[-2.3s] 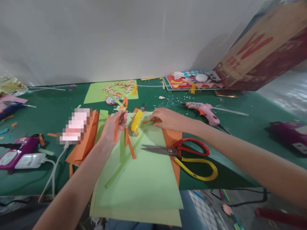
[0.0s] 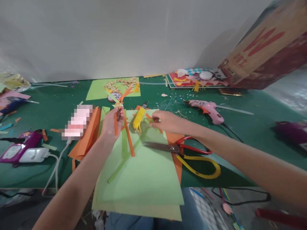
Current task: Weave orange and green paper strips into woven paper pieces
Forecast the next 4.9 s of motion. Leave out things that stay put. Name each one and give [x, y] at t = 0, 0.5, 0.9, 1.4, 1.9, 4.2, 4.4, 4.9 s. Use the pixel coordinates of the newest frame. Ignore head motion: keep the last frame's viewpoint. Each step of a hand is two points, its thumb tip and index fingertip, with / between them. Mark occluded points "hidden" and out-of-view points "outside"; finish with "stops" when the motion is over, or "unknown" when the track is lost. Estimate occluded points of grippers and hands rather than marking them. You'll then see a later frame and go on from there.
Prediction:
orange and green woven paper piece: [119, 105] [117, 104] [117, 104] [115, 104] [102, 102] [103, 102] [107, 103] [130, 107]
bunch of orange and green paper offcuts: [153, 120] [156, 114] [145, 129] [144, 128] [143, 116] hidden hidden hidden
left hand: [117, 108]/[118, 106] [115, 108]/[117, 105] [116, 108]/[117, 106] [114, 107]/[114, 106] [102, 105]/[102, 103] [104, 106]/[102, 104] [107, 106]/[106, 104] [128, 105]/[128, 110]
right hand: [150, 124]/[155, 125] [148, 116]/[152, 113] [141, 133]/[147, 130] [148, 131]/[149, 132] [144, 121]/[146, 122] outside/[84, 220] outside [132, 107]/[135, 113]

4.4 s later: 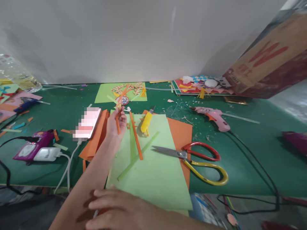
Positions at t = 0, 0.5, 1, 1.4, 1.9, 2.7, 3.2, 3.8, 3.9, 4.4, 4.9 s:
orange and green woven paper piece: [119, 106] [143, 111] [142, 110] [127, 103] [125, 103] [151, 115] [152, 119] [151, 118] [150, 119] [148, 117] [150, 120]
scissors with red and yellow handles: [186, 155] [186, 155] [186, 155] [186, 155] [186, 155] [186, 155] [186, 155] [187, 153] [187, 154] [200, 126] [173, 126]
left hand: [119, 109]/[119, 107] [141, 109]/[141, 114] [143, 109]/[141, 114] [125, 105]/[126, 107] [125, 106]/[127, 106] [154, 115]/[150, 119] [155, 116]/[151, 122] [154, 114]/[150, 119] [152, 114]/[150, 118] [150, 113]/[148, 116] [151, 116]/[149, 118]
right hand: outside/[82, 228] [146, 111]/[147, 117] [158, 105]/[159, 113] [188, 85]/[181, 91] [153, 117]/[145, 117] [153, 115]/[154, 117] [165, 104]/[167, 108] [195, 159]/[190, 153] [196, 159]/[192, 153] [194, 139]/[202, 127] [169, 137]/[178, 130]

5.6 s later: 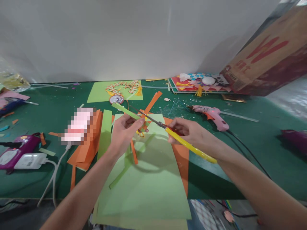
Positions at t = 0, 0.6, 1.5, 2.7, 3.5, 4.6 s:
scissors with red and yellow handles: [166, 127] [167, 128] [166, 129] [183, 134] [176, 131] hidden
left hand: [145, 119]/[143, 119] [145, 119]/[143, 119] [145, 119]/[142, 121] [151, 123]/[147, 112] [150, 124]/[145, 109] [143, 116]/[138, 108]
right hand: [161, 143]/[171, 133] [163, 141]/[172, 133] [161, 142]/[173, 136] [182, 146]/[180, 138] [176, 143]/[174, 134] unknown

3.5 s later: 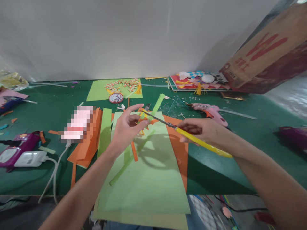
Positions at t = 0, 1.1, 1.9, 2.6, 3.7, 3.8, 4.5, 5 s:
orange and green woven paper piece: [145, 123] [141, 116] [131, 110] [123, 106] [116, 106] [117, 108] [128, 107] [115, 106]
scissors with red and yellow handles: [176, 128] hidden [185, 153] stops
bunch of short orange paper offcuts: hidden [153, 122] [152, 117] [152, 113] [146, 100] [142, 109] hidden hidden
left hand: [149, 121]/[144, 106] [143, 114]/[138, 105] [130, 106]/[126, 101] [121, 105]/[117, 102] [113, 108]/[110, 104] [115, 108]/[112, 104] [131, 108]/[129, 111] [117, 107]/[115, 108]

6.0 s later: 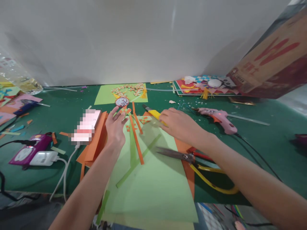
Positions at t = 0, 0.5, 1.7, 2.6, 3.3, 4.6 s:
yellow utility knife: [155, 114] [165, 116] stops
long orange paper strip: [138, 143] [144, 144] [151, 147] stops
long green paper strip: [135, 164] [139, 169] [144, 167] stops
long green paper strip: [133, 145] [138, 144] [146, 138] [158, 121] [159, 120] [161, 122]
left hand: [125, 112]/[119, 107] [125, 112]/[121, 108] [132, 117]/[138, 115] [155, 123]/[152, 128] [158, 121]/[154, 120] [157, 126]/[154, 133]
right hand: [159, 125]/[159, 125] [146, 145]/[143, 147] [144, 137]/[145, 138] [156, 126]/[151, 114] [155, 127]/[154, 107] [165, 116]/[159, 120]

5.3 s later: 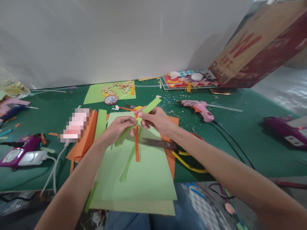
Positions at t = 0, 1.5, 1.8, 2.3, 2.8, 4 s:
left hand: [138, 121]/[136, 126] [141, 120]/[139, 125] [144, 123]/[139, 126] [144, 121]/[139, 121] [142, 120]/[140, 124] [142, 119]/[139, 127]
right hand: [136, 115]/[134, 115] [135, 113]/[138, 117] [135, 112]/[138, 115] [134, 115]/[140, 117] stops

